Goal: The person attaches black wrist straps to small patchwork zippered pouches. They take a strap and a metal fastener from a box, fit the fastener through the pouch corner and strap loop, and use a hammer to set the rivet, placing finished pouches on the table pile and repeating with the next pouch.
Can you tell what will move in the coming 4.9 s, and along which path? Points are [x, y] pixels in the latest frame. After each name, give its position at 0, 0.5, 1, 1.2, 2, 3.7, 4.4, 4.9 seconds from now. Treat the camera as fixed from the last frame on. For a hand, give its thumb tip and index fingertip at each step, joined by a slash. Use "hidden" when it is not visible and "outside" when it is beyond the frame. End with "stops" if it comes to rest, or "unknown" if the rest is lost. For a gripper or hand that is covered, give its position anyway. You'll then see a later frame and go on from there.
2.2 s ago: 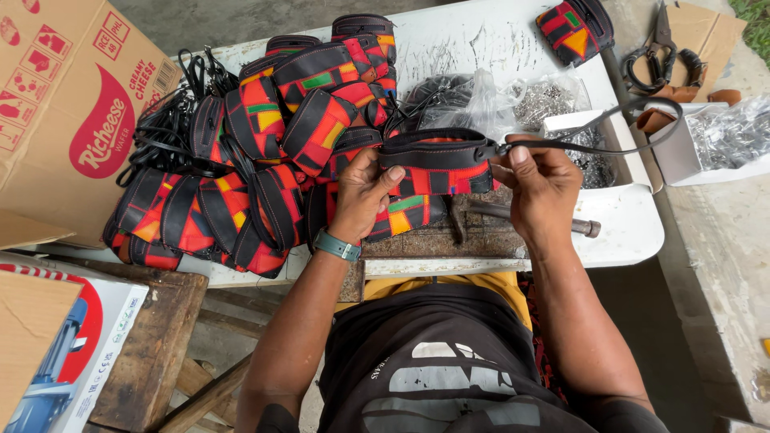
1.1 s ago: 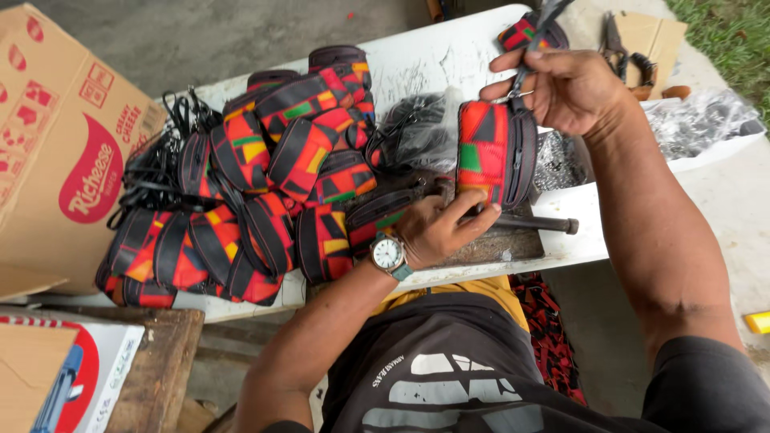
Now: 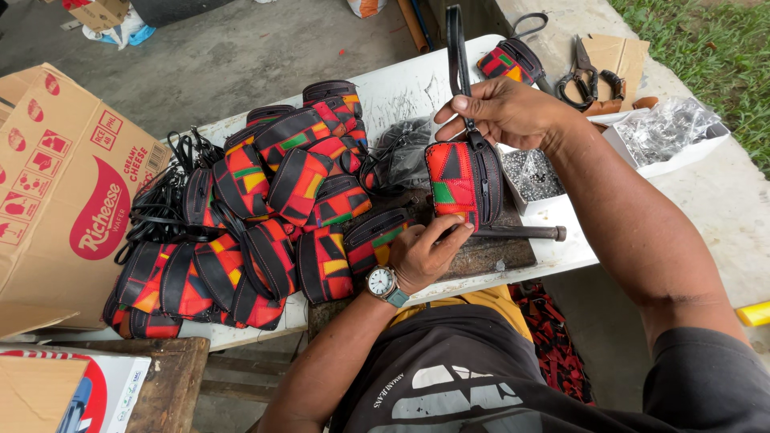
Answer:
patchwork zippered pouch with wrist strap: [464, 183] [463, 184] [420, 133] [438, 68] [467, 60] [425, 112] stops
black wrist strap with metal clasp: hidden hidden hidden hidden hidden [381, 155] [382, 241] [455, 227]
metal rivet punch: hidden hidden [357, 150] [363, 118] hidden [446, 185] stops
left hand: [458, 235]/[470, 225] [460, 237]/[468, 226] [380, 143]/[378, 138] [380, 120]/[381, 116] [480, 190]/[477, 189] [392, 84]/[389, 84] [393, 191]/[395, 183] [414, 239]/[416, 220]
right hand: [456, 100]/[442, 118] [451, 103]/[442, 117] [493, 163]/[493, 103] [479, 127]/[491, 83] [520, 91]/[529, 72] [509, 142]/[510, 138] [476, 170]/[476, 161] [428, 212]/[427, 207]

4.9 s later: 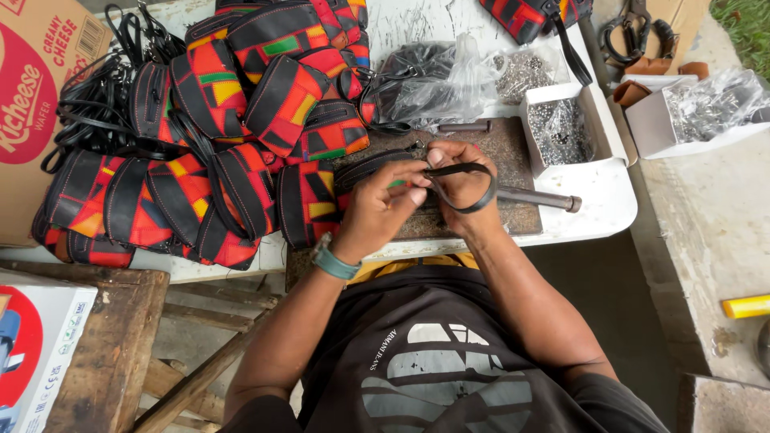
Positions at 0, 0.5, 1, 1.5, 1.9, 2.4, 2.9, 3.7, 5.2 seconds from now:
black wrist strap with metal clasp: [463, 178] [318, 152] [332, 112] [352, 82] [349, 95] [376, 104] [396, 121] [400, 126] [366, 115]
small black leather tab: hidden hidden hidden hidden hidden [477, 103] [450, 180] [452, 182] [696, 205]
left hand: [417, 187]/[422, 165] [368, 135]/[374, 118] [384, 134]/[392, 125] [388, 137]/[391, 130] [388, 139]/[391, 137] [408, 150]/[410, 150] [431, 171]/[429, 168] [438, 170]/[434, 165] [412, 158]/[408, 154]
right hand: [433, 157]/[432, 151] [459, 99]/[465, 89] [452, 87]/[448, 88] [472, 100]/[445, 75] [471, 102]/[446, 72] [501, 95]/[498, 83] [463, 183]/[470, 167] [461, 195]/[452, 171] [476, 89]/[474, 87]

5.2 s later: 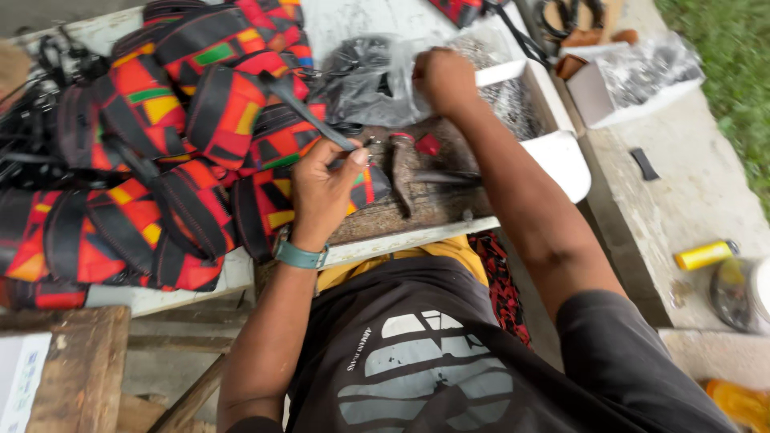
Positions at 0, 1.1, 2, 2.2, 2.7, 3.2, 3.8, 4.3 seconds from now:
black wrist strap with metal clasp: [310, 115] [321, 124] [332, 134] [332, 148] [330, 180] [334, 158] [351, 150] [371, 156]
small black leather tab: hidden [394, 166] [393, 169] [397, 173] [404, 186] [402, 185] [398, 178] [400, 189]
left hand: [363, 153]/[360, 149] [376, 151]/[372, 148] [382, 168]/[382, 156] [383, 176]/[386, 162] [391, 197]/[391, 179] [395, 195]/[392, 180] [390, 183]/[387, 172] [391, 191]/[393, 179]
right hand: [421, 77]/[420, 75] [394, 189]/[395, 160] [395, 182]/[401, 171] [401, 183]/[405, 173] [407, 191]/[417, 188] [400, 184]/[414, 172] [400, 175]/[418, 175] [407, 182]/[412, 176]

